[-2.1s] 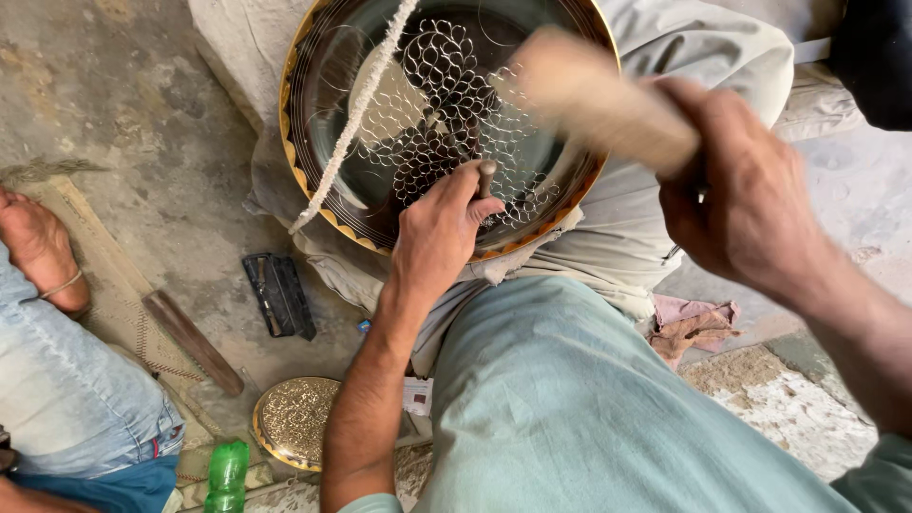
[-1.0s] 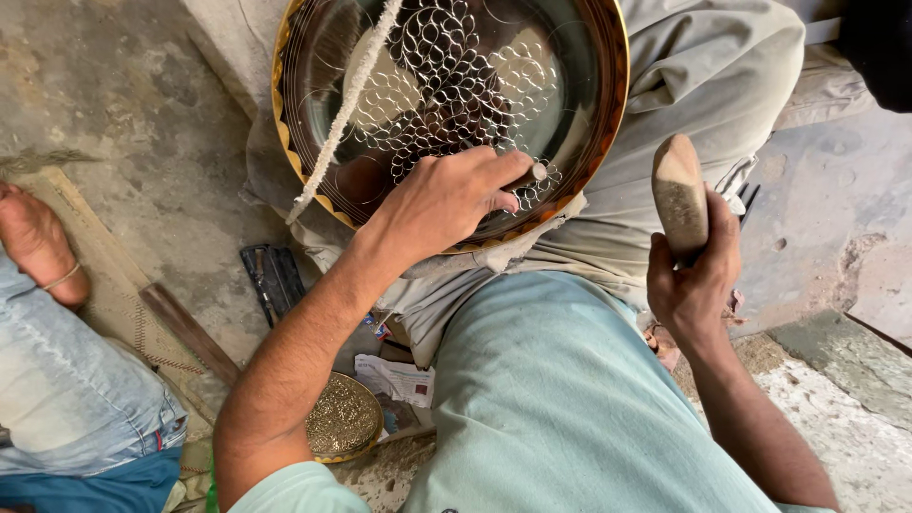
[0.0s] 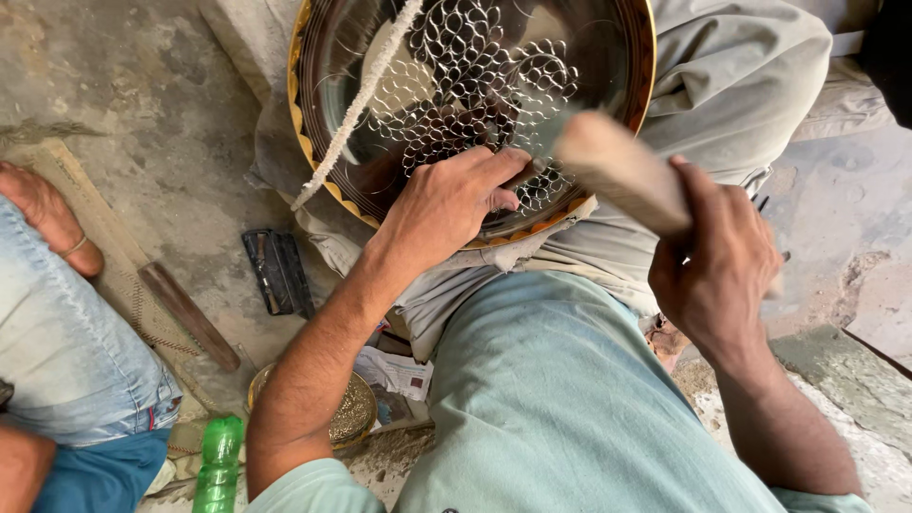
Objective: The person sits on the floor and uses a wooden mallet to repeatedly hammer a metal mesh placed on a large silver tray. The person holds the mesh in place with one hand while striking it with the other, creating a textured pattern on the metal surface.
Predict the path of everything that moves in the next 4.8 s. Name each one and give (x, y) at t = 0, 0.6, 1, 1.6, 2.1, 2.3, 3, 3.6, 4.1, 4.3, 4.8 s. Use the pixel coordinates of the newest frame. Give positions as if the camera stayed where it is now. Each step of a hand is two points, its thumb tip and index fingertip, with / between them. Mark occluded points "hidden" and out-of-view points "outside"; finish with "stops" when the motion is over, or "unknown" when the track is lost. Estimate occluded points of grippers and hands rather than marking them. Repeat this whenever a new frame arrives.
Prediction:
wooden mallet stick: (664, 204) (653, 120) (516, 116) (653, 94) (697, 137) (706, 150) (670, 120) (534, 105) (700, 178) (711, 183) (653, 194)
small metal chisel punch: (519, 175) (432, 183) (429, 184) (454, 171) (496, 154) (504, 154) (499, 155) (444, 172) (468, 144) (518, 166) (522, 167)
left hand: (518, 192)/(532, 154) (463, 176)/(440, 182) (462, 176)/(442, 188) (486, 177)/(460, 173) (512, 179)/(501, 136) (515, 180)/(515, 129) (497, 175)/(499, 148) (473, 177)/(447, 172) (485, 167)/(467, 130) (502, 178)/(524, 145) (488, 180)/(520, 158)
right hand: (677, 223)/(687, 169) (652, 156)/(675, 72) (552, 104)/(505, 24) (676, 98)/(639, 15) (692, 171)/(706, 92) (708, 188)/(732, 113) (661, 160)/(672, 89) (576, 111)/(532, 43) (647, 207)/(694, 158) (649, 228)/(699, 191) (646, 218)/(669, 172)

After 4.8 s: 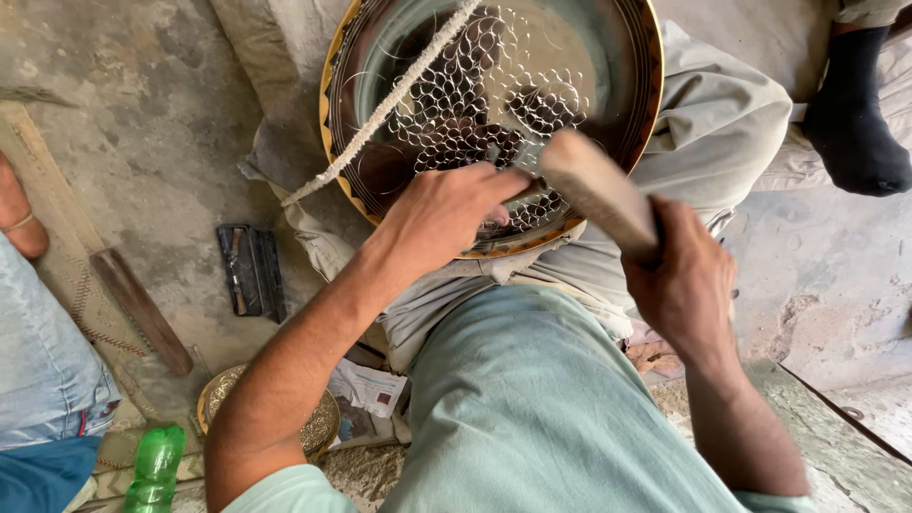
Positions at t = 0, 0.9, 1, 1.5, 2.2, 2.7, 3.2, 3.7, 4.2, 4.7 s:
wooden mallet stick: (636, 225) (650, 149) (539, 147) (735, 158) (717, 228) (701, 210) (708, 222) (676, 223) (679, 195) (656, 288)
small metal chisel punch: (522, 188) (445, 201) (439, 200) (332, 226) (335, 205) (354, 244) (551, 170) (569, 186) (545, 164) (573, 219)
left hand: (488, 197)/(520, 180) (470, 196)/(447, 199) (466, 195)/(442, 202) (367, 218)/(342, 215) (368, 206)/(352, 215) (384, 245)/(370, 246) (549, 190)/(564, 149) (529, 182)/(567, 174) (537, 196)/(543, 160) (553, 215)/(576, 216)
right hand: (628, 246)/(652, 207) (560, 142)/(576, 120) (536, 115)/(529, 92) (673, 185)/(713, 160) (671, 221)/(698, 210) (662, 206)/(684, 196) (662, 248)/(692, 219) (658, 242)/(695, 205) (687, 229)/(700, 168) (625, 291)/(651, 259)

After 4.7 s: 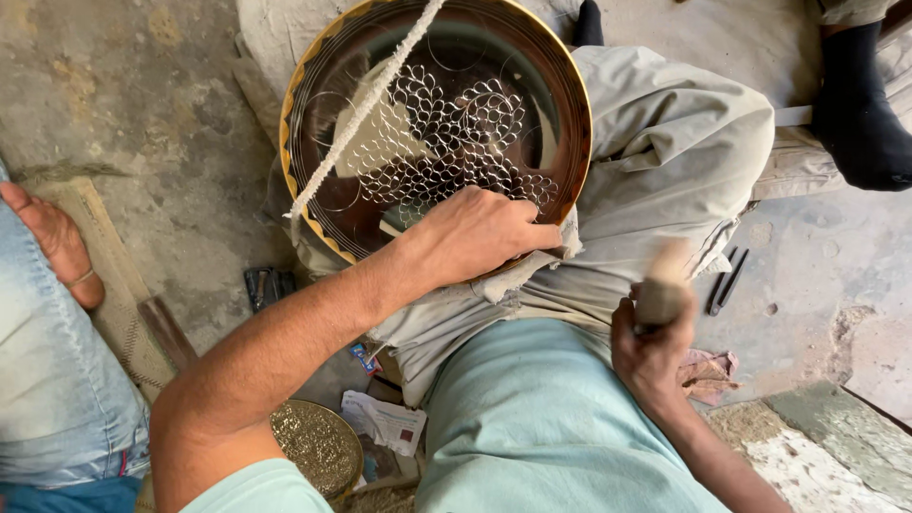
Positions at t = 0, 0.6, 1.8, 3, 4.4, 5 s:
wooden mallet stick: (658, 302) (696, 261) (593, 127) (692, 221) (602, 143) (608, 139)
small metal chisel punch: (553, 235) (547, 210) (454, 200) (511, 190) (432, 221) (469, 198)
left hand: (532, 233)/(555, 232) (521, 221)/(546, 197) (480, 206)/(457, 194) (506, 215)/(510, 176) (455, 212)/(434, 212) (485, 215)/(470, 192)
right hand: (628, 307)/(649, 272) (641, 280)/(688, 238) (621, 169)/(600, 91) (656, 260)/(714, 193) (522, 156)/(463, 119) (634, 174)/(612, 107)

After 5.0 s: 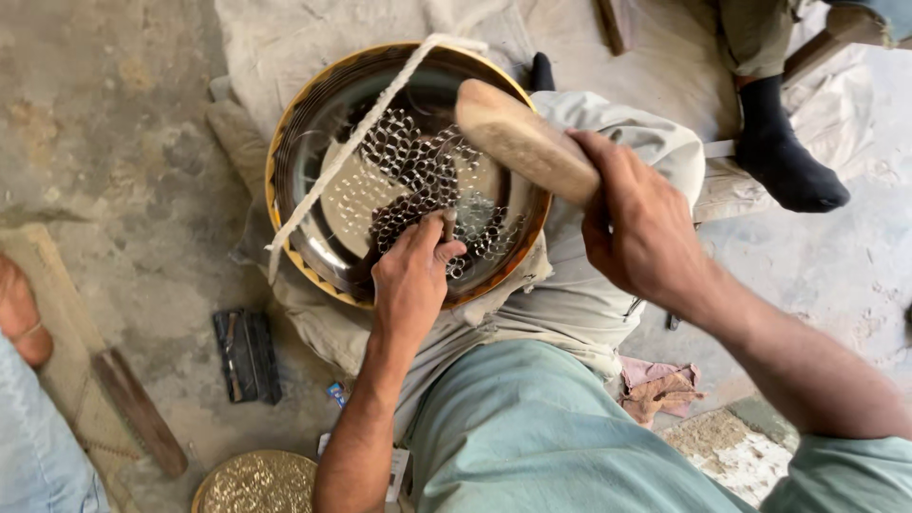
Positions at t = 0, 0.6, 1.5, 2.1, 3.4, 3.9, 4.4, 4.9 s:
wooden mallet stick: (570, 171) (619, 296) (623, 222) (550, 192) (565, 178) (607, 275) (612, 225) (511, 164)
small metal chisel punch: (447, 228) (502, 269) (449, 219) (420, 232) (440, 232) (498, 257) (418, 235) (411, 241)
left hand: (463, 243)/(448, 222) (473, 267)/(495, 254) (459, 239)/(448, 200) (443, 238)/(421, 221) (460, 244)/(441, 226) (471, 261)/(491, 248) (443, 244)/(419, 224) (435, 244)/(411, 238)
right hand: (595, 200)/(571, 143) (593, 307)/(616, 265) (604, 241)/(633, 183) (562, 203)/(554, 141) (590, 187)/(553, 156) (590, 289)/(612, 244) (599, 249)/(620, 196) (518, 164)/(496, 130)

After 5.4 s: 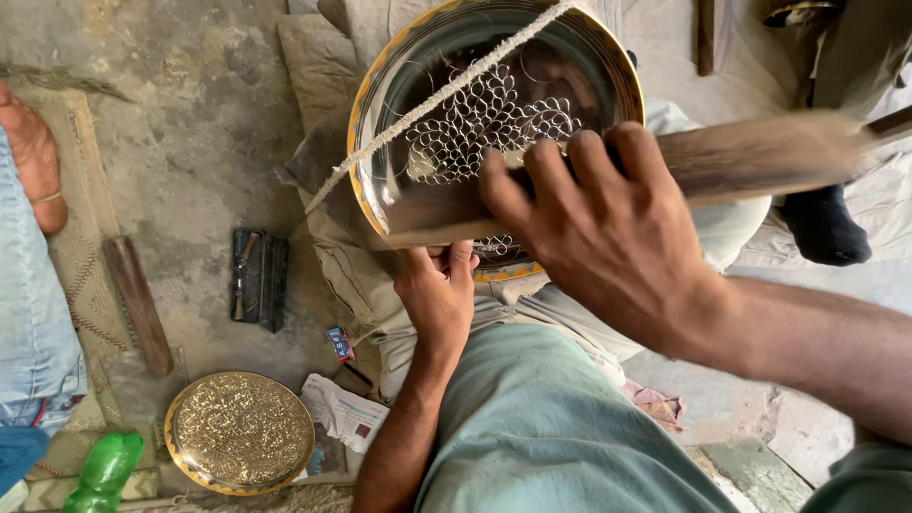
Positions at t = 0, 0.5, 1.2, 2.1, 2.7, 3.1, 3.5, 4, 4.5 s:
wooden mallet stick: (624, 178) (631, 153) (669, 244) (682, 212) (608, 167) (663, 189) (719, 233) (693, 269) (703, 279)
small metal chisel punch: (439, 252) (457, 226) (521, 209) (480, 203) (460, 217) (457, 225) (352, 248) (410, 274) (583, 213)
left hand: (467, 239)/(450, 238) (488, 229)/(464, 229) (515, 223)/(529, 216) (497, 221)/(479, 190) (487, 224)/(463, 218) (482, 228)/(459, 230) (388, 249)/(367, 243) (441, 284)/(424, 273) (585, 239)/(593, 199)
right hand: (520, 193)/(504, 148) (561, 163)/(540, 123) (676, 253)/(668, 212) (652, 233)/(693, 181) (592, 165)/(574, 121) (584, 172)/(562, 121) (669, 240)/(702, 231) (653, 252)/(688, 249) (660, 278)/(687, 269)

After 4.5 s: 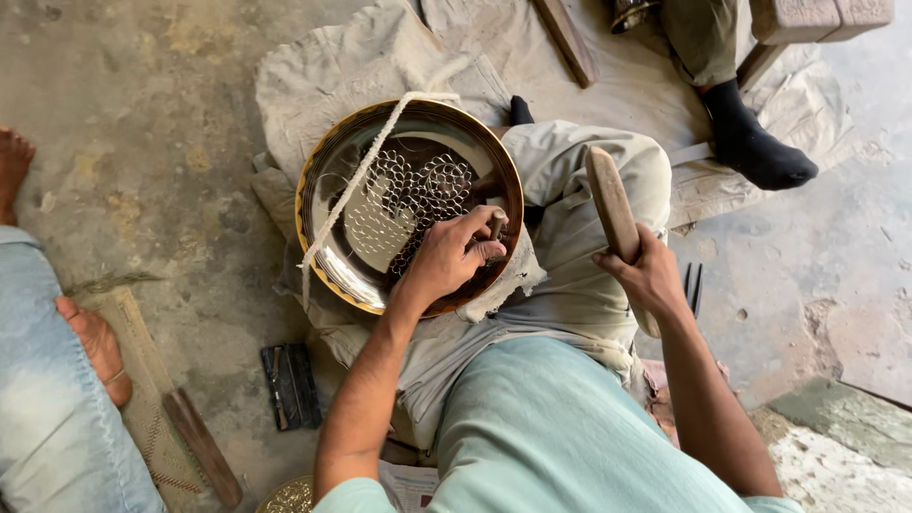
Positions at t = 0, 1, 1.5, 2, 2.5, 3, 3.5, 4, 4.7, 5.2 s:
wooden mallet stick: (623, 239) (611, 245) (598, 244) (604, 221) (598, 225) (590, 248) (564, 295) stops
small metal chisel punch: (496, 227) (508, 244) (501, 247) (493, 245) (481, 242) (471, 251) (419, 276) (421, 288) (432, 305) (430, 291)
left hand: (505, 245)/(499, 213) (508, 263)/(514, 234) (502, 264)/(505, 236) (496, 264)/(495, 233) (490, 264)/(484, 236) (483, 264)/(475, 244) (443, 284)/(425, 270) (445, 294)/(426, 282) (455, 312)/(434, 298) (455, 296)/(434, 287)
right hand: (593, 253)/(615, 238) (612, 255)/(616, 223) (591, 261)/(599, 227) (583, 253)/(597, 221) (587, 262)/(593, 224) (596, 267)/(595, 229) (588, 276)/(599, 240) (579, 268)/(580, 228) (575, 296)/(576, 260) (537, 292)/(557, 254)

